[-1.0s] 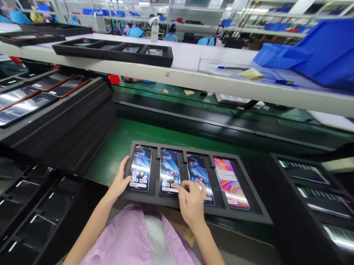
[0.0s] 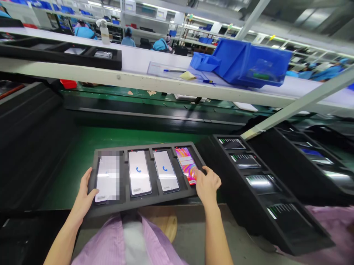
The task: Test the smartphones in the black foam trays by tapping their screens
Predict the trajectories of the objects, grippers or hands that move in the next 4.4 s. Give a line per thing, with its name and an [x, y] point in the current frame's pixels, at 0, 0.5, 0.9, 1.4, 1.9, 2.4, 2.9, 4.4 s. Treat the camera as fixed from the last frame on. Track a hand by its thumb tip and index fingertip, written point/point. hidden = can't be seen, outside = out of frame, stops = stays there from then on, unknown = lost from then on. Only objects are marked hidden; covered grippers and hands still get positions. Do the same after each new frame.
left hand: [97, 186]/[90, 168] [98, 184]/[90, 167] [98, 184]/[89, 168] [98, 183]/[90, 167] [98, 183]/[91, 167] [109, 186]/[93, 167] [111, 183]/[97, 166] [98, 192]/[92, 169]
right hand: [199, 172]/[193, 170] [199, 174]/[192, 175] [203, 176]/[195, 170] [202, 179]/[190, 178] [200, 180]/[188, 179] [150, 186]/[142, 184] [156, 185]/[149, 183] [141, 194]/[132, 190]

